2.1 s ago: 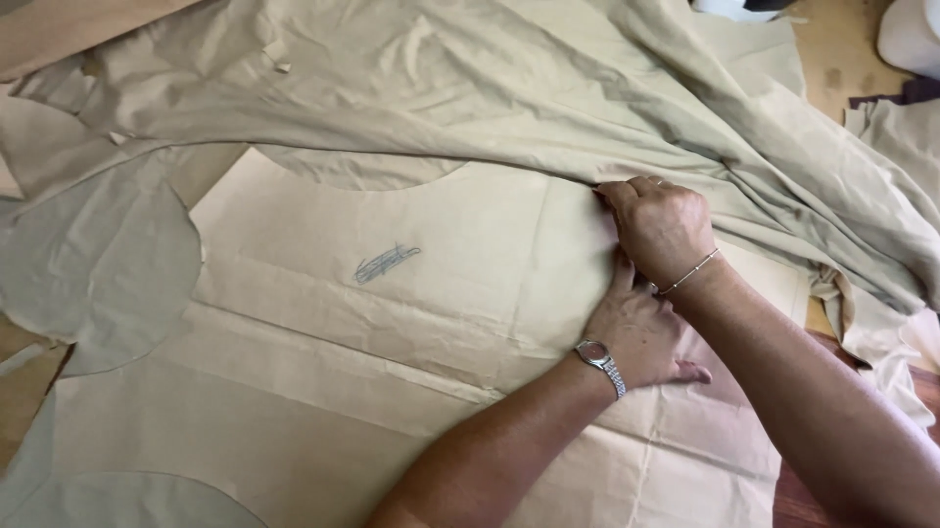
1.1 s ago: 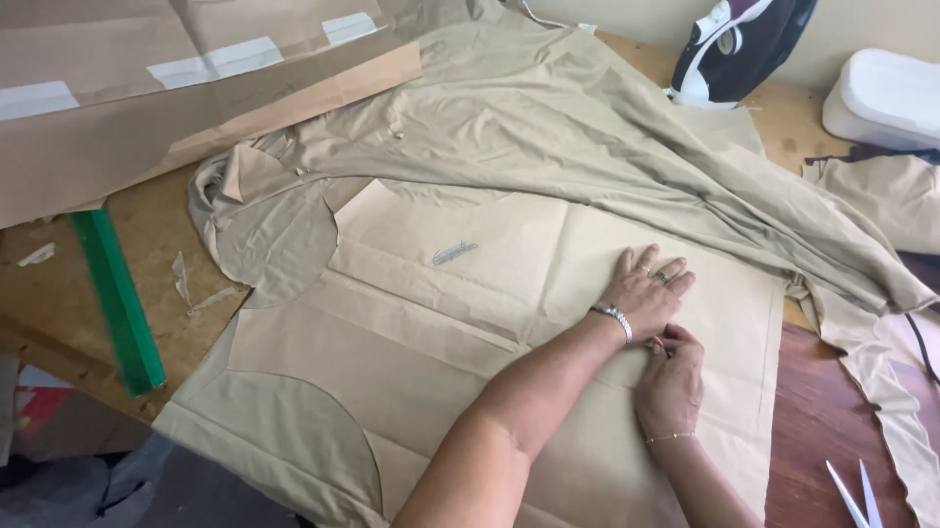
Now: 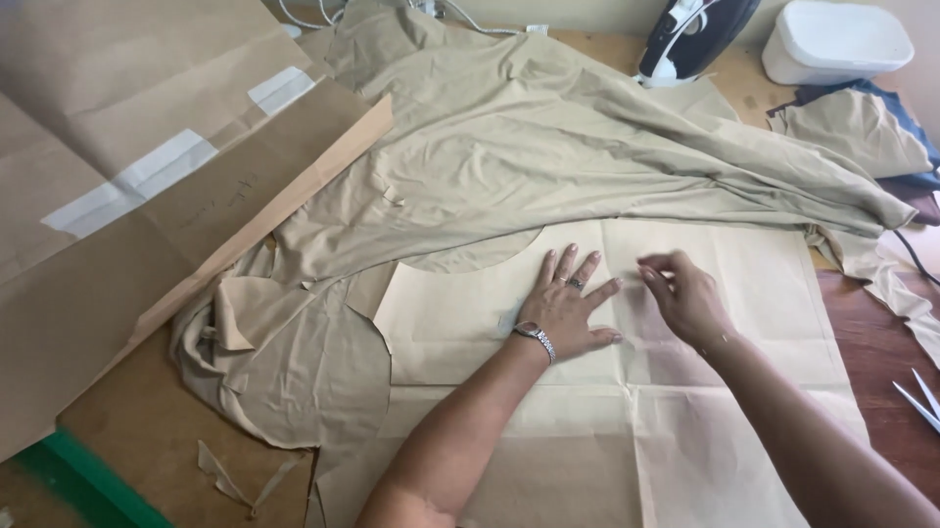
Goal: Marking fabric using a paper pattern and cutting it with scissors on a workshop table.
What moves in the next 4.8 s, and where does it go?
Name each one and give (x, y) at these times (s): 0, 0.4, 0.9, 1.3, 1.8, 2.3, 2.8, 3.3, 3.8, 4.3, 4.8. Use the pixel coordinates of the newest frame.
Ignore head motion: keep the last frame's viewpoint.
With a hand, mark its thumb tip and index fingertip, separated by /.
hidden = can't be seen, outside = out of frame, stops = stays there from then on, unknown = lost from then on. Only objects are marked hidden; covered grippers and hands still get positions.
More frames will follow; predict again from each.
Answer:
pink-orange tailor's chalk: (646, 268) (572, 180) (602, 218) (589, 220) (567, 218) (550, 206) (530, 236) (529, 237) (514, 249) (485, 265) (444, 275)
left hand: (622, 336)/(616, 281) (615, 332)/(610, 277) (614, 334)/(610, 278) (612, 334)/(608, 278) (611, 333)/(607, 278) (612, 332)/(605, 280) (611, 333)/(604, 279) (610, 333)/(603, 281) (611, 333)/(603, 285) (612, 330)/(595, 309) (604, 332)/(600, 292)
right hand: (638, 270)/(647, 267) (564, 177)/(568, 180) (605, 219)/(600, 215) (595, 222)/(593, 218) (581, 217)/(573, 214) (560, 207)/(554, 206) (543, 225)/(537, 233) (535, 223)/(534, 230) (519, 239)/(519, 245) (496, 260)/(494, 262) (454, 270)/(452, 271)

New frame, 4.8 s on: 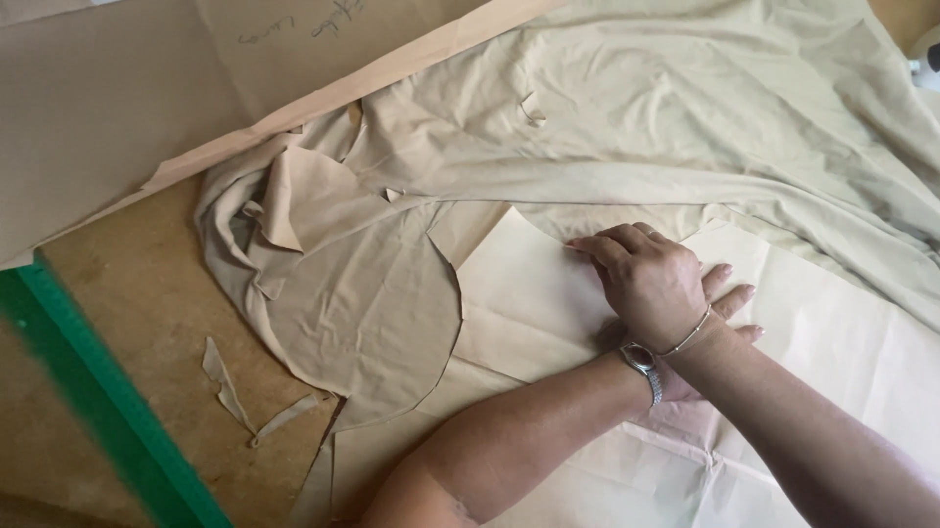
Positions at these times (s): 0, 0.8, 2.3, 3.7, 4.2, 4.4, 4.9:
pink-orange tailor's chalk: (571, 248) (561, 198) (519, 207) (804, 344) (785, 331) (782, 331) (520, 191)
left hand: (727, 389)/(733, 333) (734, 386)/(736, 327) (735, 384)/(756, 331) (729, 334)/(759, 292) (648, 315)/(669, 275) (578, 315)/(547, 241) (573, 324)/(545, 245)
right hand: (588, 247)/(585, 248) (562, 202)/(568, 194) (527, 204)/(519, 202) (751, 354)/(783, 327) (731, 355)/(767, 320) (730, 354)/(766, 317) (515, 225)/(499, 209)

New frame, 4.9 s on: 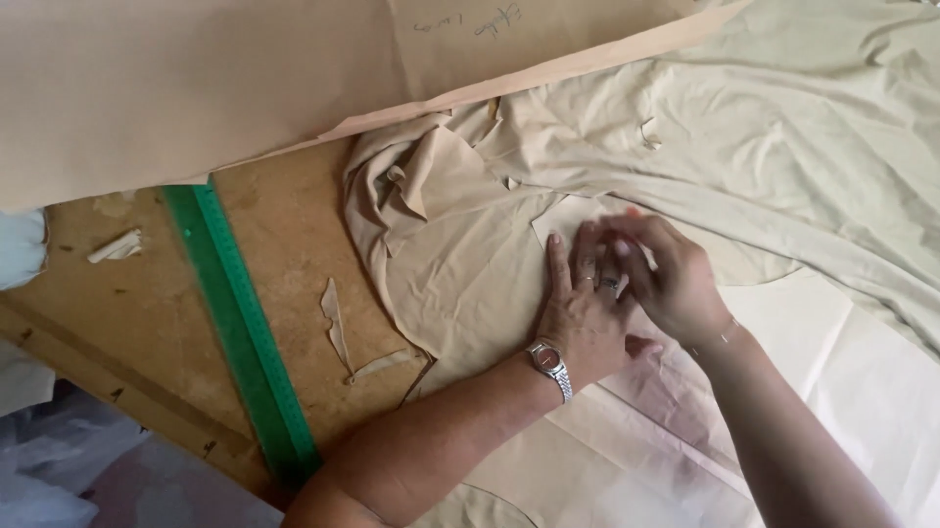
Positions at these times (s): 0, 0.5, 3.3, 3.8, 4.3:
brown paper bodice pattern: (702, 447) (702, 447) hidden hidden (574, 337)
pink-orange tailor's chalk: (632, 214) (556, 209) hidden hidden outside
right hand: (620, 245)/(609, 226) (570, 197)/(564, 197) unknown

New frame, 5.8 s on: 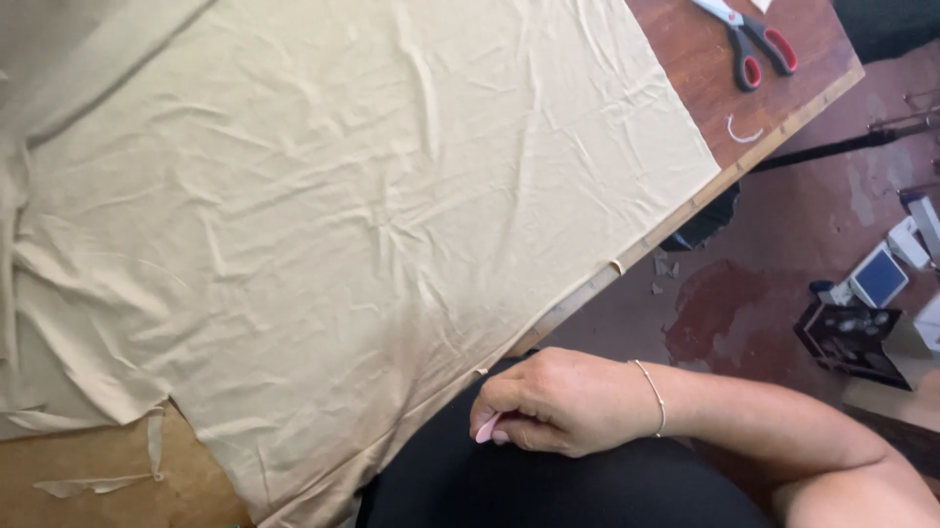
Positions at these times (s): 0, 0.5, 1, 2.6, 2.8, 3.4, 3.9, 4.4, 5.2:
pink-orange tailor's chalk: (486, 428) (458, 396) (432, 412) hidden hidden hidden hidden hidden hidden
scissors with black and red handles: (737, 22) (737, 22) (737, 22) hidden hidden (717, 24) (717, 164) (694, 203) (683, 199)
right hand: (493, 437)/(483, 441) (465, 400)/(454, 407) (435, 412)/(433, 422) unknown

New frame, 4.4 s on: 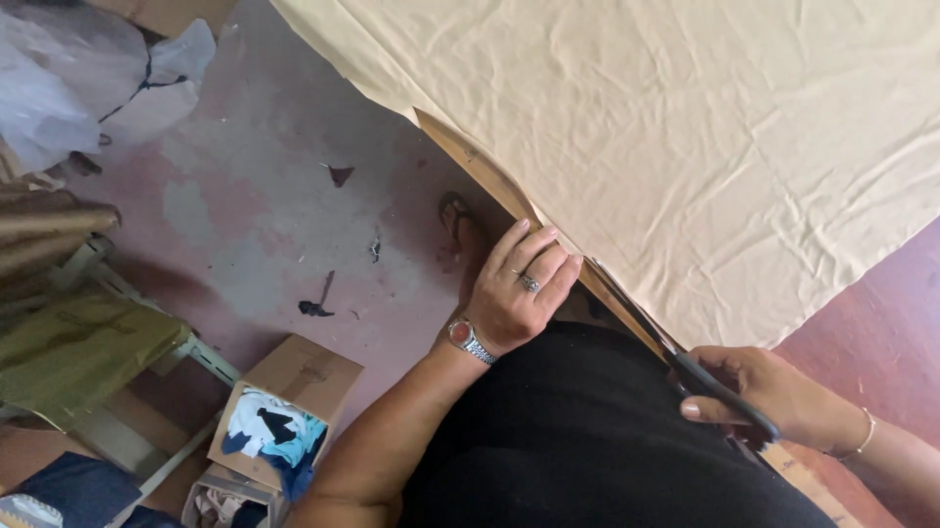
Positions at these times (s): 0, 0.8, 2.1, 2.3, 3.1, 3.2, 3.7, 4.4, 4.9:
scissors with black and red handles: (673, 352) (673, 338) (667, 318) (660, 309) (656, 307) (647, 301) (637, 285) (612, 259) (595, 240)
thin beige fabric strip: (571, 249) (576, 255) (576, 248) (567, 232) (562, 226) (561, 225) (550, 220) stops
left hand: (578, 254)/(576, 259) (561, 286)/(550, 210) (572, 273)/(548, 227) (570, 271)/(546, 230) (559, 241)/(550, 256) (562, 243)/(554, 254) (554, 243)/(553, 250) (550, 249)/(552, 258) (543, 250)/(540, 263)
right hand: (681, 404)/(679, 395) (673, 378)/(672, 377) (651, 363)/(667, 354) (645, 353)/(659, 345) (647, 352)/(662, 352) (639, 346)/(657, 346) (627, 330)/(636, 328) (602, 308)/(620, 305) (584, 290)/(593, 286)

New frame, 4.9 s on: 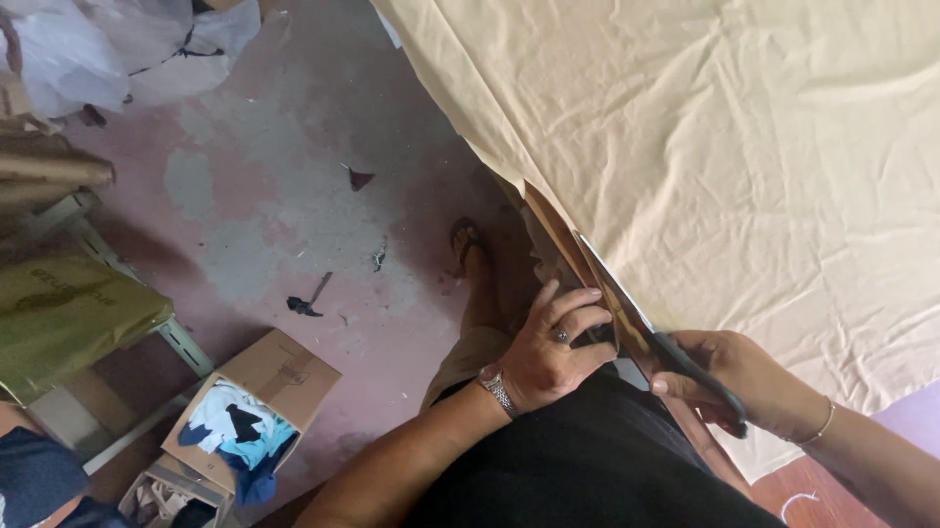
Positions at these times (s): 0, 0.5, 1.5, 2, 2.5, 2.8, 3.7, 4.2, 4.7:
scissors with black and red handles: (649, 331) (630, 310) (623, 325) (499, 289) (498, 258) (498, 267) (534, 214) (563, 158) (589, 125)
thin beige fabric strip: (608, 305) (601, 296) (407, 116) hidden hidden hidden hidden hidden hidden
left hand: (613, 340)/(609, 352) (611, 338)/(605, 350) (350, 144)/(339, 118) (470, 76)/outside (465, 51)/outside (464, 52)/outside (444, 26)/outside (440, 22)/outside (446, 27)/outside
right hand: (647, 387)/(649, 380) (637, 359)/(649, 363) (610, 368)/(630, 381) (459, 317)/(464, 329) (447, 277)/(455, 301) (448, 289)/(460, 316) (501, 237)/(505, 274) (526, 184)/(546, 221) (565, 159)/(588, 184)

